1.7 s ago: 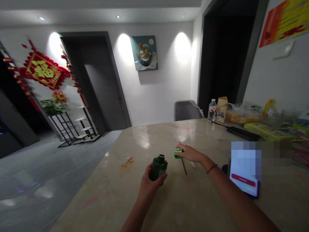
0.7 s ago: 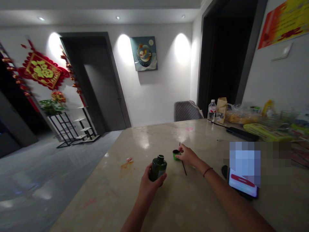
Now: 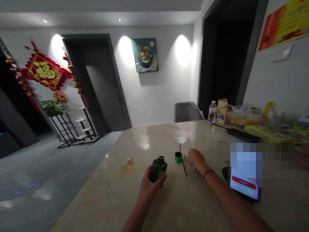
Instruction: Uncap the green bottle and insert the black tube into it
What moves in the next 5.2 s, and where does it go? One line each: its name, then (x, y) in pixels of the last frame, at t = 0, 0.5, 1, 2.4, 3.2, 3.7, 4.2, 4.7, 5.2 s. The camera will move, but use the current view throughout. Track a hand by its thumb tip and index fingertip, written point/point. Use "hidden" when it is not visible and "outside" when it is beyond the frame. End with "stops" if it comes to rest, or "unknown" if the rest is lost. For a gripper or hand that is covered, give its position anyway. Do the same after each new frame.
dark green bottle: (159, 169) (159, 170) (160, 171) (159, 170) (159, 169) (159, 170) (159, 170) (164, 171) (167, 170)
thin black tube: (183, 161) (183, 161) (183, 161) (184, 161) (188, 158) (177, 138) (173, 138) (173, 139) (191, 130)
short white stick: (187, 152) (182, 142) (167, 150) hidden hidden hidden hidden hidden hidden
left hand: (165, 175)/(157, 165) (166, 176)/(157, 165) (168, 177)/(158, 165) (166, 175)/(157, 164) (165, 175)/(156, 164) (166, 176)/(157, 165) (166, 176)/(157, 165) (170, 177)/(161, 166) (173, 177)/(162, 162)
right hand: (186, 155)/(187, 155) (182, 143)/(183, 144) (168, 145)/(170, 146) (181, 156)/(180, 156) (187, 159)/(188, 157) (174, 143)/(173, 141) (169, 145)/(169, 144) (170, 143)/(171, 143) (187, 133)/(187, 132)

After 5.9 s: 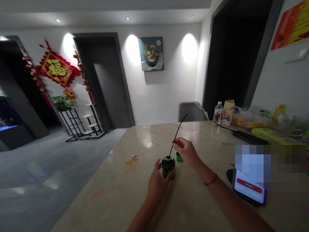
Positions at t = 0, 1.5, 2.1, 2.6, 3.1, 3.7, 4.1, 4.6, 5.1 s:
dark green bottle: (168, 167) (168, 168) (166, 161) (164, 151) (165, 146) (167, 145) stops
thin black tube: (176, 134) (168, 152) (166, 147) (164, 138) (165, 134) (168, 132) (169, 133) stops
left hand: (171, 173)/(160, 159) (158, 182)/(163, 163) (152, 166)/(151, 162) (150, 167)/(151, 164) (154, 167)/(155, 165) (157, 166)/(158, 166) (155, 167)/(157, 166) stops
right hand: (173, 144)/(172, 144) (164, 179)/(168, 162) (162, 170)/(167, 159) (161, 158)/(165, 150) (163, 152)/(167, 146) (167, 153)/(169, 143) (166, 152)/(169, 144) (166, 153)/(170, 147) (169, 158)/(173, 149)

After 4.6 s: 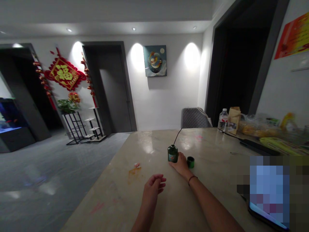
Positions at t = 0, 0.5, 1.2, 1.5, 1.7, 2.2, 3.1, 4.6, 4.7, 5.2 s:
dark green bottle: (173, 154) (174, 154) (174, 154) (174, 154) (174, 154) (174, 154) (174, 154) (165, 168) (164, 168) (167, 172)
thin black tube: (175, 141) (176, 141) (176, 141) (176, 141) (176, 141) (176, 141) (176, 141) (173, 148) (172, 147) (179, 151)
left hand: (161, 177)/(162, 176) (160, 178)/(162, 176) (160, 177)/(162, 175) (160, 176)/(161, 167) (162, 185)/(169, 167) (160, 185)/(165, 164) (159, 181)/(156, 188) (171, 178)/(161, 163) (170, 178)/(160, 163) (172, 182)/(163, 167)
right hand: (171, 162)/(175, 155) (175, 167)/(179, 157) (189, 169)/(188, 172) (194, 170)/(184, 161) (193, 172)/(177, 164) (197, 173)/(183, 162) (183, 152)/(184, 152) (165, 168)/(165, 159) (167, 160)/(165, 154) (173, 157)/(173, 158)

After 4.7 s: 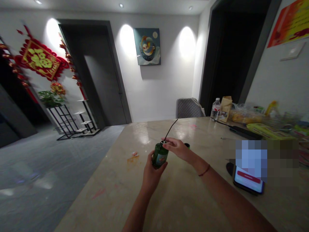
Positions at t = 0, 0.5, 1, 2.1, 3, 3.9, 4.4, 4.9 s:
dark green bottle: (160, 155) (163, 158) (164, 159) (165, 160) (168, 162) (164, 161) stops
shiny green cap: (187, 146) (187, 146) (187, 146) (187, 146) (187, 146) (187, 146) (184, 141) (167, 145)
thin black tube: (167, 135) (174, 138) (177, 136) (182, 161) stops
left hand: (166, 162)/(156, 151) (168, 166)/(159, 154) (169, 168)/(161, 155) (169, 169)/(161, 155) (173, 172)/(165, 157) (168, 169)/(159, 157) stops
right hand: (163, 146)/(161, 141) (169, 144)/(169, 144) (172, 143)/(171, 144) (172, 147)/(170, 150) (181, 153)/(178, 154) (188, 133)/(187, 130) (183, 144)/(184, 141) (168, 150)/(166, 136)

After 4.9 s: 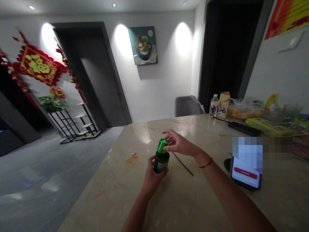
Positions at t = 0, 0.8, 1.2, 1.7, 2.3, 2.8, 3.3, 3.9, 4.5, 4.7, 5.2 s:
dark green bottle: (162, 161) (167, 166) (166, 164) (165, 162) (165, 163) (167, 153) (172, 144) (170, 147) stops
shiny green cap: (162, 146) (168, 152) (165, 151) (165, 150) (163, 150) (167, 143) (172, 136) (169, 137) stops
thin black tube: (180, 160) (180, 160) (180, 160) (180, 160) (180, 160) (180, 160) (180, 160) (183, 155) stops
left hand: (167, 169)/(157, 156) (172, 173)/(164, 161) (171, 170)/(162, 159) (171, 170)/(162, 159) (170, 169)/(162, 158) (172, 159)/(163, 152) (177, 152)/(168, 146) (174, 159)/(165, 148) (162, 169)/(161, 176) (163, 168)/(160, 178) (154, 169)/(156, 177)
right hand: (163, 150)/(162, 137) (168, 156)/(164, 149) (168, 143)/(166, 135) (173, 132)/(169, 138) (166, 147)/(167, 141) (190, 149)/(188, 150) (185, 149)/(185, 148) (180, 149)/(182, 148) (191, 160)/(194, 161) (191, 160)/(194, 164) (190, 162)/(187, 164)

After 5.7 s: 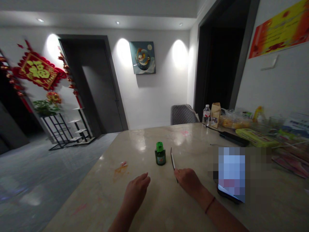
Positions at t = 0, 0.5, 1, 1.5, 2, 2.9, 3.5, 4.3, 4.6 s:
dark green bottle: (160, 157) (160, 157) (160, 157) (160, 157) (159, 158) (160, 160) (158, 171) stops
shiny green cap: (160, 147) (160, 147) (160, 147) (160, 147) (159, 148) (158, 146) (156, 156) stops
left hand: (149, 181)/(147, 189) (135, 170)/(142, 194) (159, 184)/(154, 197) (159, 188)/(157, 198) (159, 190)/(157, 198) (157, 179)/(150, 169) (163, 180)/(159, 167) stops
right hand: (178, 172)/(178, 175) (190, 156)/(190, 177) (175, 161)/(182, 176) (162, 152)/(166, 153) (156, 153)/(160, 147) (155, 155)/(156, 149) (154, 167)/(154, 161) (153, 158)/(153, 154) (153, 154)/(156, 151)

